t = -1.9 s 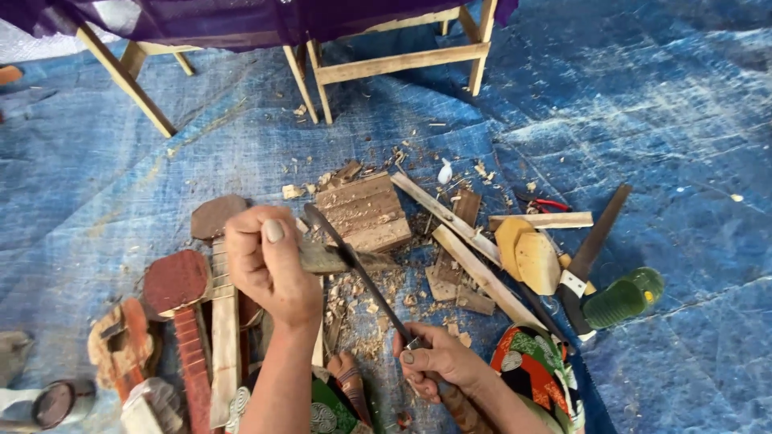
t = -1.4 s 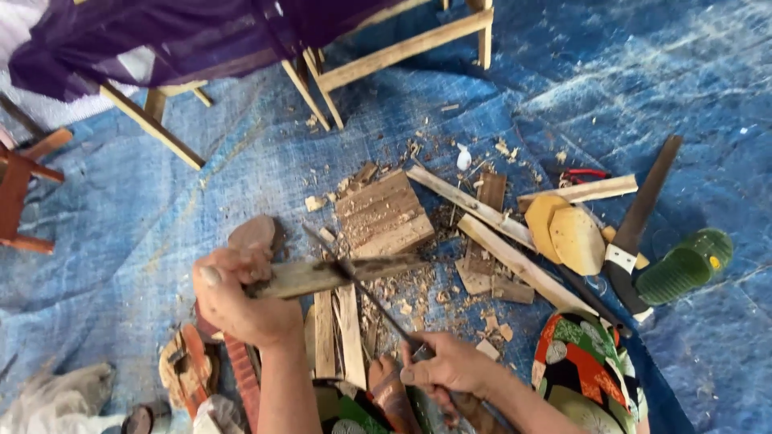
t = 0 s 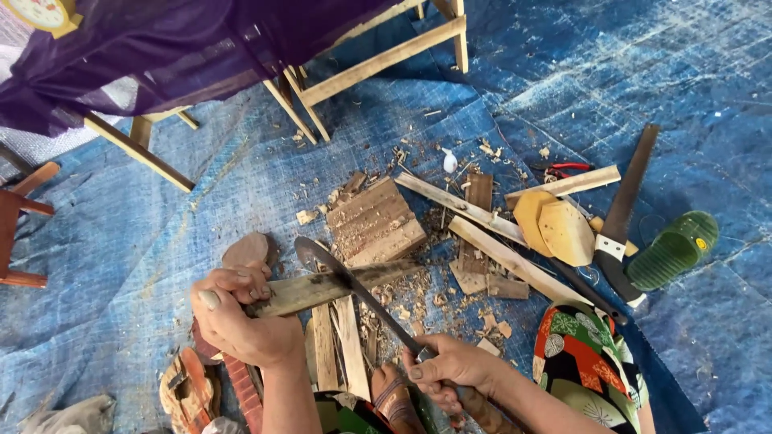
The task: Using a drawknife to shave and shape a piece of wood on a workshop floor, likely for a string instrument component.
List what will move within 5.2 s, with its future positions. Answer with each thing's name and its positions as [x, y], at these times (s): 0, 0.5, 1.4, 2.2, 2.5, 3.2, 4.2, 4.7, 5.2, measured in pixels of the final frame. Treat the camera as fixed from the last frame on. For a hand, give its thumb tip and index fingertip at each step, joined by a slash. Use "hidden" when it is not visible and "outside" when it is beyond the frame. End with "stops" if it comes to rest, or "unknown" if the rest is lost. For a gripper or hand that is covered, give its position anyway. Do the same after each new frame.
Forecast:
weathered wooden strip: [326, 287] [325, 281] [325, 278] [323, 272] [326, 277] [322, 279] [318, 281] [316, 271] [318, 274]
long knife with wooden handle: [401, 333] [396, 329] [392, 342] [400, 321] [401, 324] [398, 330] [398, 328] [400, 319] [369, 350]
left hand: [199, 283]/[238, 277] [200, 288]/[237, 280] [198, 284]/[234, 279] [196, 286]/[232, 275] [194, 287]/[233, 277] [192, 286]/[230, 278] [184, 286]/[220, 277] [195, 278]/[223, 273] [187, 284]/[225, 272]
right hand: [402, 373]/[414, 368] [405, 379]/[414, 373] [399, 393]/[411, 386] [401, 381]/[414, 375] [408, 370]/[415, 365] [402, 385]/[414, 378] [405, 374]/[412, 371] [405, 380]/[410, 374] [401, 401]/[408, 389]

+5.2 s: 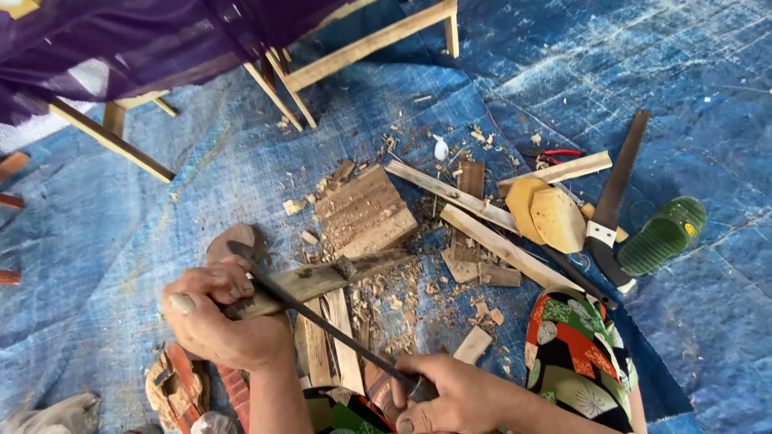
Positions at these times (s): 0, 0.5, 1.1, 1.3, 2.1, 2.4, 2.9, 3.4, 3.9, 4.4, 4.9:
long knife with wooden handle: [367, 354] [395, 333] [399, 328] [383, 349] [395, 332] [396, 331] [402, 327] [397, 324] [399, 321] [365, 350] [396, 328]
right hand: [400, 406]/[407, 393] [401, 382]/[410, 377] [403, 375]/[411, 370] [403, 399]/[408, 384] [402, 375]/[409, 365] [403, 384]/[410, 374] [412, 362]/[416, 359] [405, 369]/[408, 361] [404, 378]/[405, 368] [399, 404]/[405, 387] [398, 375]/[407, 367]

